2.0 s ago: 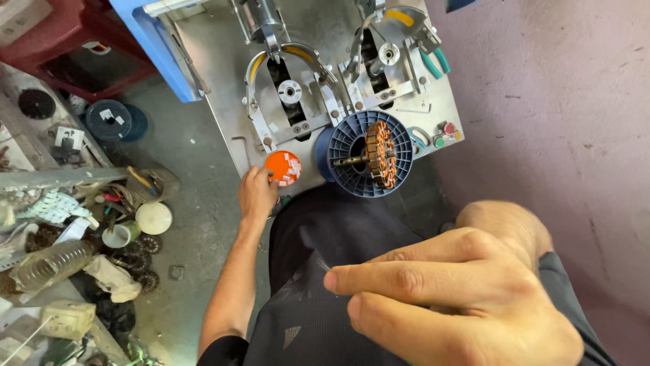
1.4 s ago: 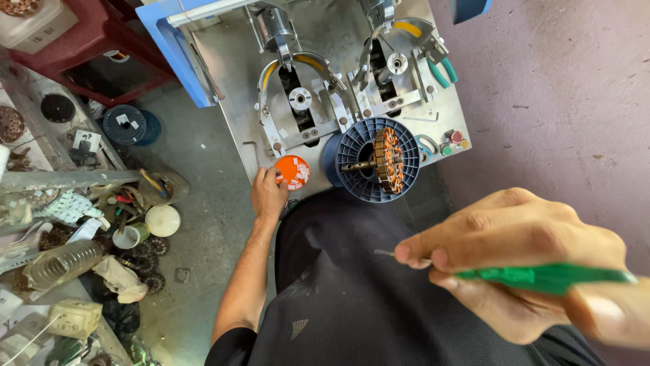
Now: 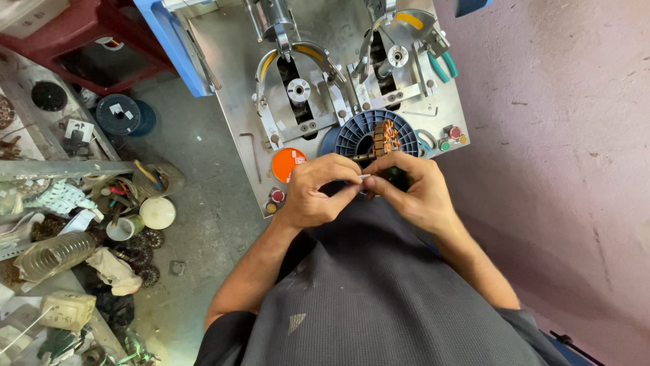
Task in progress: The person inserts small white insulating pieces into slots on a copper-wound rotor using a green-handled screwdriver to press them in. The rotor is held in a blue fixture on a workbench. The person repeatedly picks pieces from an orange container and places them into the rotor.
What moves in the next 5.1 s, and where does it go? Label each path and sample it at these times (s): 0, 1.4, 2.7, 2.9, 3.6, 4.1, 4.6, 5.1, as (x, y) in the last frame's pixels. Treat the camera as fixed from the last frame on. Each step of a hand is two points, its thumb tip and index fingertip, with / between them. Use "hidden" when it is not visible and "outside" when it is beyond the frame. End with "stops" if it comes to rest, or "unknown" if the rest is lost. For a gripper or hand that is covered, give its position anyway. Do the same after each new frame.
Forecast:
green-handled screwdriver: (398, 179) (416, 186) (401, 193) (402, 182) (398, 178) (429, 156) (427, 151) (426, 143)
copper-wound rotor: (386, 144) (386, 144) (377, 157) (377, 160) (380, 161) (376, 161) (377, 161) (376, 155)
small white insulating piece: (364, 178) (384, 174) (385, 168) (383, 163) (384, 161) (391, 168) (391, 169) hidden
left hand: (361, 185)/(358, 179) (379, 176)/(376, 165) (376, 175)/(388, 156) (377, 169)/(388, 152) (379, 170)/(388, 153) (375, 180)/(388, 145) (377, 179)/(390, 146) (373, 155)/(384, 126)
right hand: (366, 180)/(367, 172) (388, 176)/(392, 168) (387, 172)/(389, 172) (389, 168)/(389, 165) (388, 172)/(391, 168) (397, 172)/(396, 159) (395, 165)/(399, 156) (417, 142)/(433, 109)

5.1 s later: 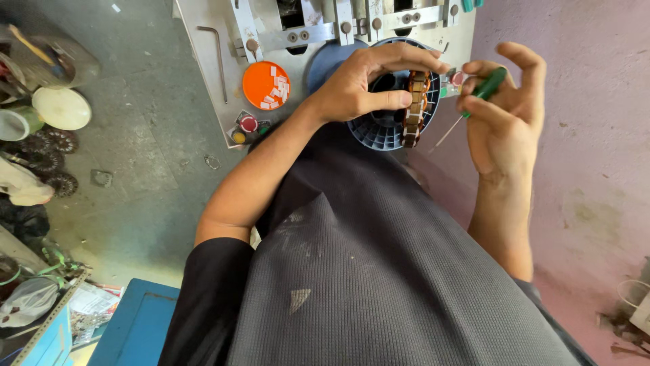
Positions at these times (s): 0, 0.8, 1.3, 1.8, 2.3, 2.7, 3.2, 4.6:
green-handled screwdriver: (477, 99) (340, 231) (397, 200) (511, 136) (468, 169) (446, 173) (459, 160) (489, 86)
copper-wound rotor: (415, 105) (424, 121) (423, 118) (426, 110) (431, 111) (429, 115) stops
left hand: (408, 103)/(435, 68) (410, 156)/(441, 82) (409, 147)/(435, 86) (409, 153)/(436, 83) (405, 121)/(434, 95) (405, 125)/(427, 102) (405, 132)/(429, 105) (411, 122)/(432, 101)
right hand: (469, 96)/(499, 54) (333, 253)/(344, 225) (381, 228)/(392, 184) (479, 127)/(562, 126) (438, 146)/(506, 180) (426, 147)/(473, 191) (434, 139)/(471, 175) (461, 95)/(522, 62)

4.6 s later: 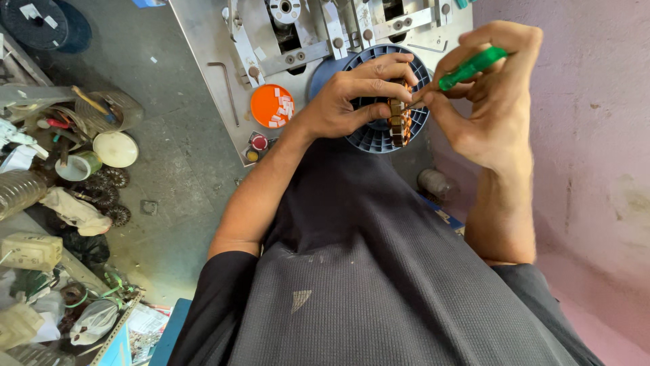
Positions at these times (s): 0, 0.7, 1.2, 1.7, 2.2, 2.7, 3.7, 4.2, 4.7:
green-handled screwdriver: (457, 76) (572, 241) (523, 189) (493, 156) (410, 138) (426, 142) (435, 151) (434, 150) (441, 150)
copper-wound rotor: (399, 112) (405, 97) (405, 97) (405, 97) (405, 97) (405, 97) (405, 97) (405, 97) (398, 111)
small white insulating piece: hidden hidden hidden hidden (369, 118) (383, 121) (399, 137) (402, 127) (409, 120)
left hand: (392, 120)/(409, 97) (277, 93)/(268, 92) (277, 93)/(273, 85) (275, 94)/(272, 91) (362, 115)/(368, 105) (377, 124)/(375, 118) (392, 141)/(393, 127) (392, 134)/(392, 117) (389, 128)/(412, 100)
right hand: (435, 88)/(481, 49) (573, 277)/(576, 268) outside (447, 165)/(453, 164) (369, 125)/(381, 107) (390, 123)/(397, 114) (402, 145)/(412, 132) (406, 132)/(415, 124) (410, 123)/(419, 124)

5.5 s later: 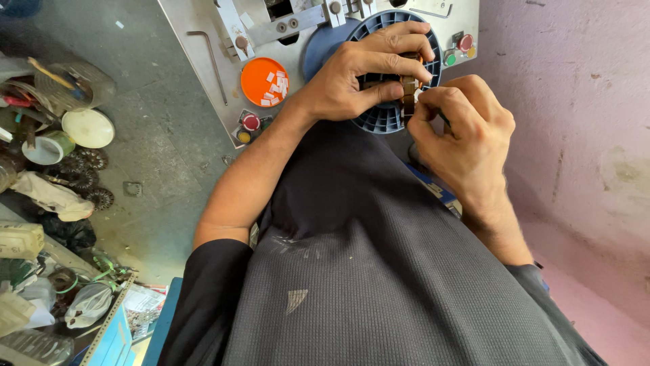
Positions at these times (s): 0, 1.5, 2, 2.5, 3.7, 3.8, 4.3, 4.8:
green-handled screwdriver: (445, 122) (488, 60) (460, 72) (405, 96) (449, 145) (447, 149) (462, 140) (464, 108)
copper-wound rotor: (411, 87) (400, 83) (394, 83) (391, 90) (405, 76) (407, 77) (410, 85) (412, 88)
left hand: (405, 99)/(424, 78) (387, 88)/(422, 54) (379, 74)/(419, 52) (385, 78)/(422, 59) (407, 129)/(427, 63) (403, 112)/(426, 64) (406, 103)/(421, 77) (406, 103)/(425, 75)
right hand: (422, 101)/(425, 102) (481, 46)/(519, 6) (427, 83)/(498, 49) (396, 90)/(401, 79) (426, 119)/(476, 166) (427, 118)/(472, 153) (441, 109)/(486, 145) (439, 106)/(500, 124)

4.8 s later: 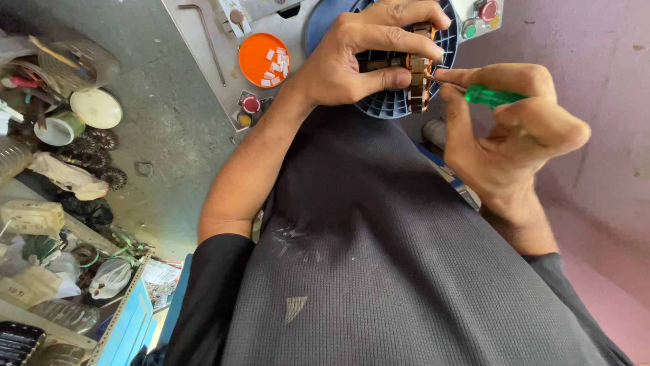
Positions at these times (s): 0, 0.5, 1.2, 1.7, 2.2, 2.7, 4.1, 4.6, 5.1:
green-handled screwdriver: (479, 95) (517, 53) outside hidden hidden hidden (607, 115) (520, 142) (489, 145)
copper-wound rotor: (420, 69) (421, 71) (424, 56) stops
left hand: (413, 87)/(436, 54) (413, 81)/(434, 56) (294, 53)/(289, 50) (277, 64)/(266, 56) (278, 65)/(266, 54) (259, 73)/(251, 61) (278, 75)/(275, 74) (287, 60)/(284, 56) (416, 123)/(415, 108)
right hand: (450, 91)/(522, 115) (469, 61)/(563, 41) outside unknown

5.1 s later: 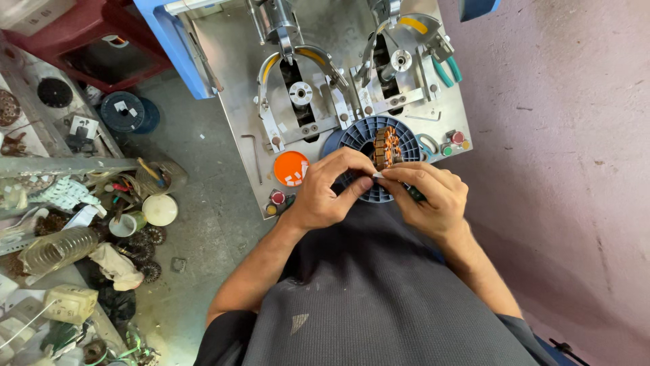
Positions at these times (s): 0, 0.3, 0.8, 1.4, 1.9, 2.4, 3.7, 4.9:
green-handled screwdriver: (416, 193) (415, 198) (410, 196) (421, 191) (435, 193) (413, 197) (408, 177) (420, 161)
copper-wound rotor: (387, 153) (387, 153) (387, 153) (387, 153) (390, 164) (391, 167) (400, 168) (399, 164)
small white insulating piece: (377, 175) (376, 177) (381, 186) (388, 176) (404, 169) (392, 169) hidden hidden
left hand: (371, 180)/(368, 170) (372, 178)/(372, 173) (379, 183)/(377, 182) (382, 179)/(380, 168) (380, 169)/(388, 134) (379, 178)/(390, 155) (381, 176)/(393, 155) (379, 179)/(389, 137)
right hand: (381, 176)/(387, 169) (383, 180)/(385, 173) (388, 182)/(390, 177) (389, 178)/(396, 170) (406, 172)/(413, 167) (394, 173)/(399, 172) (394, 174)/(395, 166) (392, 164)/(398, 147)

